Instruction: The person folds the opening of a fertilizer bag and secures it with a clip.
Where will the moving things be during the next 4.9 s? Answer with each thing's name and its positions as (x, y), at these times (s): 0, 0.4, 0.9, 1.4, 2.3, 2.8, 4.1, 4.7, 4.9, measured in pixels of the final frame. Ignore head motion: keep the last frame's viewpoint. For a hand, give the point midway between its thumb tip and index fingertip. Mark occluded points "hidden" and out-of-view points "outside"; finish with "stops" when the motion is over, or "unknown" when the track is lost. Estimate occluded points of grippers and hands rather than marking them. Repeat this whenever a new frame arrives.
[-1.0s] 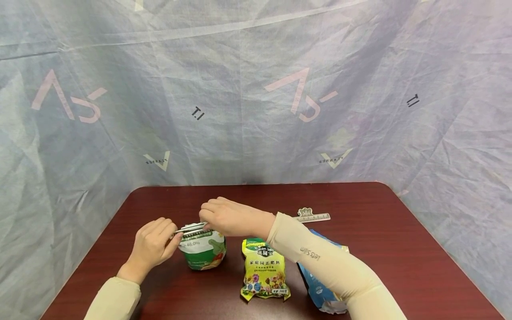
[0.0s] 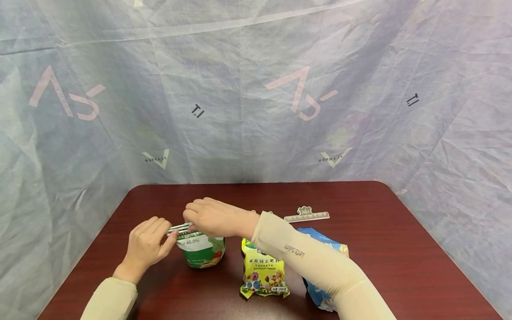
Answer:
crown-shaped piano-key bag clip: (188, 226) (184, 227) (185, 227) (187, 228) (199, 226) stops
right hand: (191, 228) (187, 229) (186, 230) (185, 231) (200, 226) (213, 227) (216, 227) stops

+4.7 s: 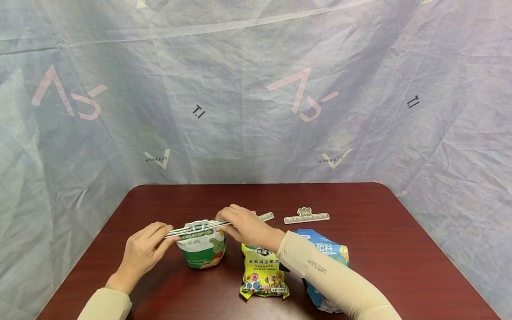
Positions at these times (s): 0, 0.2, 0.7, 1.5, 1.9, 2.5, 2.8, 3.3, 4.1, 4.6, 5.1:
green and white fertilizer bag: (202, 248) (202, 248) (201, 247) (201, 246) (202, 246) (201, 244) (200, 247) (195, 254) (192, 263) (192, 268) (191, 273)
crown-shaped piano-key bag clip: (199, 228) (199, 228) (200, 226) (203, 221) (202, 221) (202, 218) (202, 218) (198, 222) (201, 227) (202, 230) (201, 235)
left hand: (175, 236) (177, 235) (178, 234) (176, 232) (174, 233) (174, 230) (172, 228) (171, 226) (172, 227) (168, 232) (168, 237)
right hand: (217, 228) (218, 228) (219, 226) (222, 223) (223, 224) (225, 219) (225, 219) (220, 221) (215, 226) (211, 237) (210, 244)

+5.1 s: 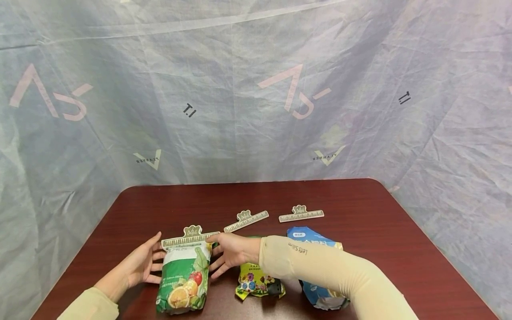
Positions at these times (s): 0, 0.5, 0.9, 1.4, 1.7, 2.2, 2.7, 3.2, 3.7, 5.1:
green and white fertilizer bag: (185, 276) (183, 277) (183, 279) (184, 283) (191, 291) stops
crown-shaped piano-key bag clip: (192, 238) (192, 240) (191, 242) (192, 242) (180, 247) stops
left hand: (161, 240) (163, 242) (163, 242) (165, 244) (162, 245) (166, 243) (171, 243) (192, 234) (220, 231) (252, 233)
right hand: (205, 245) (207, 248) (205, 250) (209, 250) (208, 252) (216, 243) (226, 225) (244, 218) (258, 218) (264, 232)

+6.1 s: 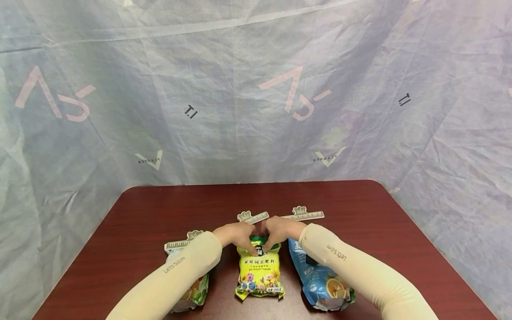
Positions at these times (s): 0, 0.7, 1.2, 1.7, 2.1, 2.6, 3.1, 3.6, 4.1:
left hand: (257, 242) (257, 246) (256, 247) (255, 245) (248, 239) (247, 239) (246, 240) (248, 239) (247, 235)
right hand: (263, 245) (263, 245) (263, 246) (264, 245) (270, 239) (272, 235) stops

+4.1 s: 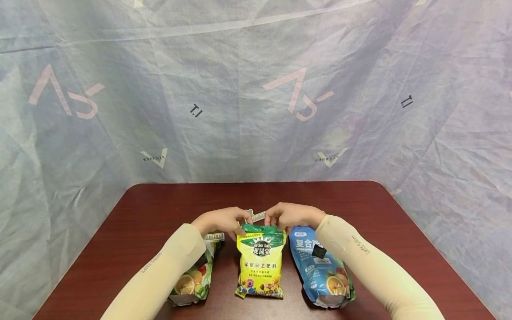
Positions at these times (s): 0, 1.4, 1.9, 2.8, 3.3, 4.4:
yellow fertilizer bag: (261, 260) (259, 245) (258, 240) stops
left hand: (250, 233) (246, 223) stops
right hand: (274, 230) (271, 219) stops

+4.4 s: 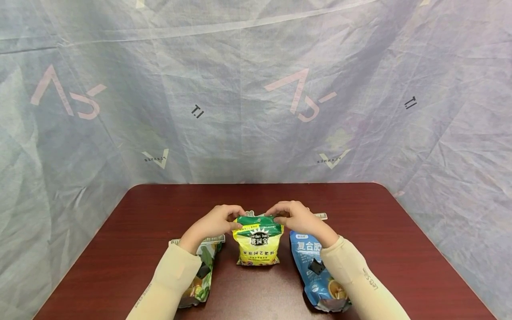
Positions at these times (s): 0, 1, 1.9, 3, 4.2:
right hand: (271, 219) (272, 220) (267, 228) (265, 233) (268, 234)

